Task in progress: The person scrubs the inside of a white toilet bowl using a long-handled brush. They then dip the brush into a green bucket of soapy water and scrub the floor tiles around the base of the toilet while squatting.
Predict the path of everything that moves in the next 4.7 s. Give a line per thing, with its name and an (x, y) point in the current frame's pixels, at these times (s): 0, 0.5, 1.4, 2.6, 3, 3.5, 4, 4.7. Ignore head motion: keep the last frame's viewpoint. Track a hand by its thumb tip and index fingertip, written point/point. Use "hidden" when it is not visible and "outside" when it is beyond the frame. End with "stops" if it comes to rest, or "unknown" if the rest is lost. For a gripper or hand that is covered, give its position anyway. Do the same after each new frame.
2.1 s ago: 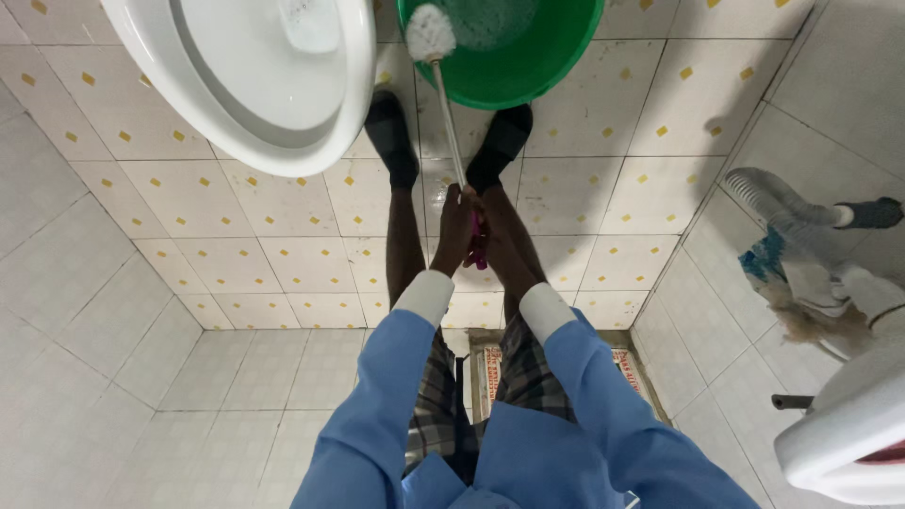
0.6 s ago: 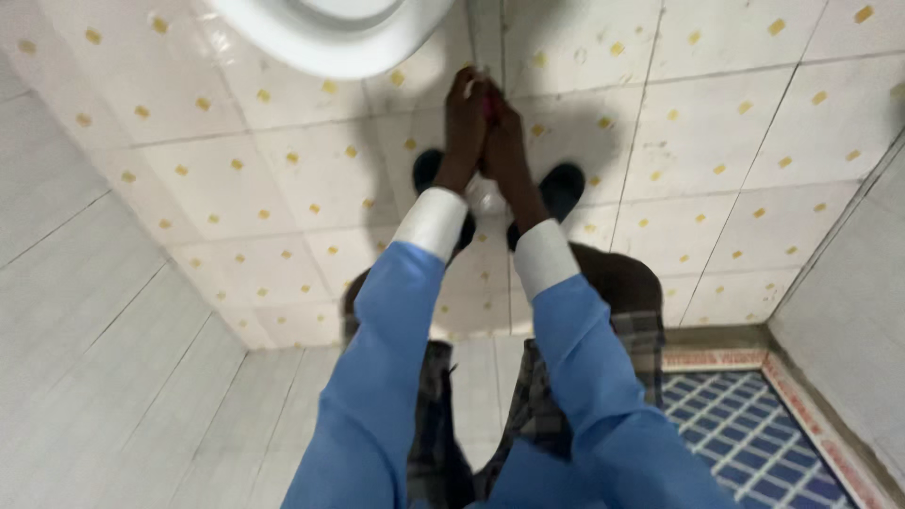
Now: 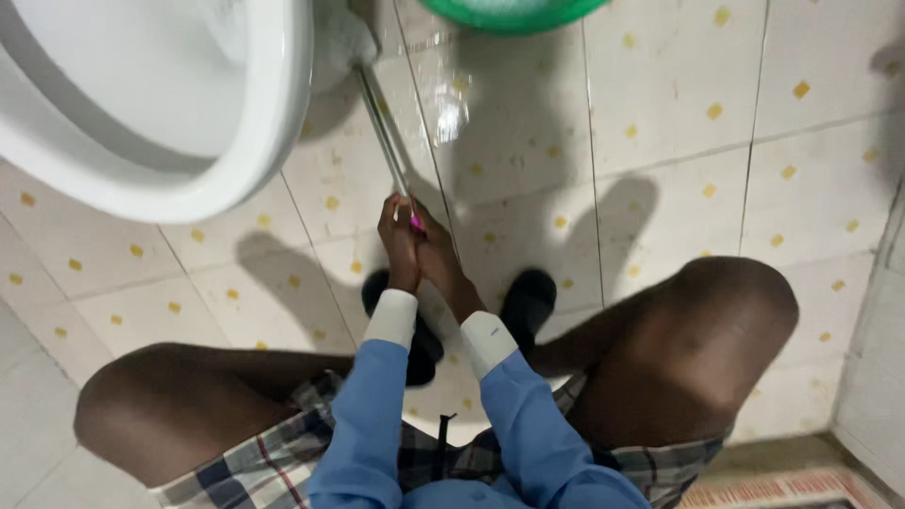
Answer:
long-handled toilet brush with pink grip: (380, 127) (339, 98) outside outside outside outside (313, 37) (314, 119)
left hand: (405, 196)/(408, 186) (375, 154)/(383, 149) (360, 23)/(377, 15) (360, 71)/(361, 62) (334, 55)/(339, 48) (329, 10)/(337, 18) (362, 94)/(373, 98) (389, 178)/(395, 164)
right hand: (411, 220)/(406, 189) (396, 191)/(383, 156) (341, 45)/(340, 14) (337, 88)/(330, 67) (321, 92)/(301, 47) (313, 46)/(290, 26) (350, 129)/(340, 106) (386, 208)/(368, 168)

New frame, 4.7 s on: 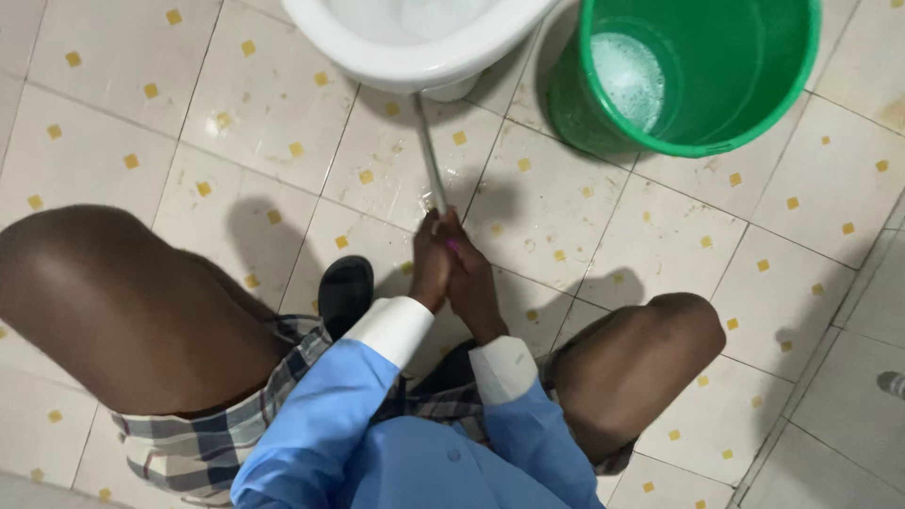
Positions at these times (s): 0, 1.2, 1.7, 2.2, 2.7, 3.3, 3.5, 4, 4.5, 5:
long-handled toilet brush with pink grip: (430, 158) (437, 175) (439, 190) (447, 180) (458, 189) (465, 175) (461, 170) (441, 148) (437, 148) (435, 132)
left hand: (446, 225)/(452, 218) (454, 226)/(457, 216) (455, 225)/(463, 229) (460, 233)/(470, 234) (466, 236)/(479, 239) (475, 216)/(486, 219) (470, 222)/(484, 222) (444, 205)/(458, 216) (439, 201)/(450, 216) (438, 182)/(452, 199)
right hand: (450, 247)/(454, 214) (468, 246)/(460, 219) (460, 244)/(453, 222) (469, 255)/(465, 229) (472, 261)/(472, 231) (478, 245)/(472, 209) (467, 250)/(467, 212) (435, 234)/(445, 204) (431, 228)/(441, 197) (427, 208)/(436, 178)

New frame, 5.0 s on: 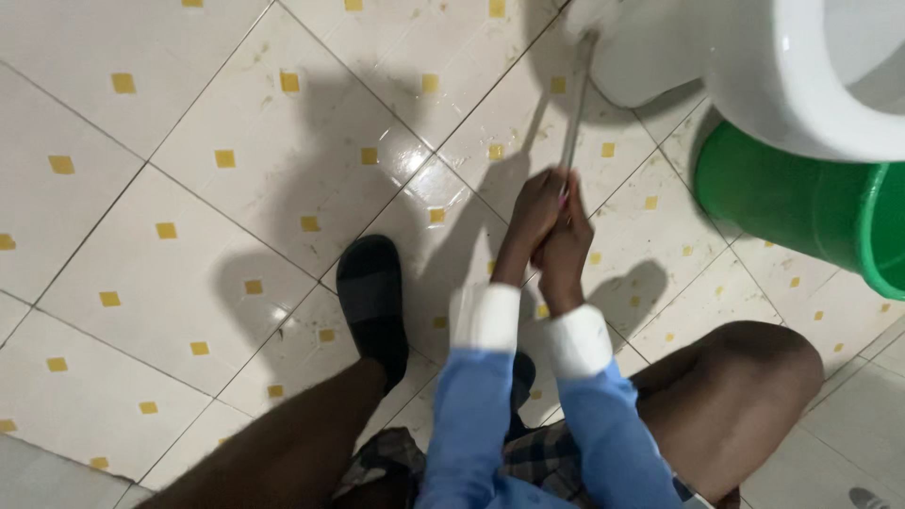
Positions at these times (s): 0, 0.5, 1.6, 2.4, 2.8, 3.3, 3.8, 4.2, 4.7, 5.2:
long-handled toilet brush with pink grip: (574, 116) (581, 94) (548, 91) (546, 24) outside outside outside outside outside outside
left hand: (558, 171)/(564, 190) (564, 140)/(560, 154) (529, 144)/(528, 155) (535, 102)/(526, 107) (479, 16)/(473, 38) outside outside outside outside/(489, 4) (473, 50)/(465, 78)
right hand: (560, 202)/(573, 170) (564, 169)/(561, 141) (541, 152)/(531, 130) (533, 114)/(521, 92) (481, 44)/(463, 15) (466, 17)/outside outside outside (496, 3)/outside (473, 75)/(468, 30)

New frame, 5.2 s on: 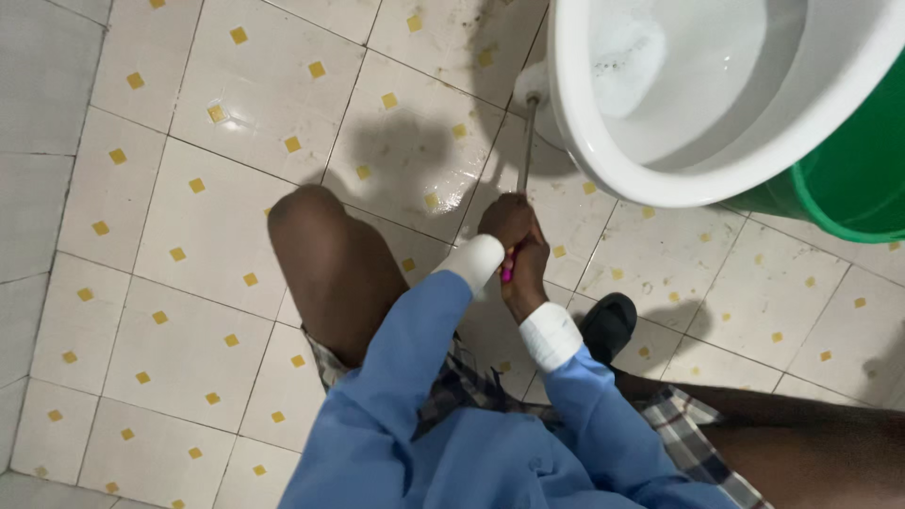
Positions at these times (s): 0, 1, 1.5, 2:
long-handled toilet brush with pink grip: (526, 158) (522, 152) (524, 185) hidden
left hand: (525, 199)/(522, 211) (520, 181)/(518, 187) (542, 146)/(541, 140) (590, 133)/(582, 129)
right hand: (526, 231)/(520, 202) (526, 204)/(523, 175) (552, 145)/(535, 137) (575, 155)/(555, 168)

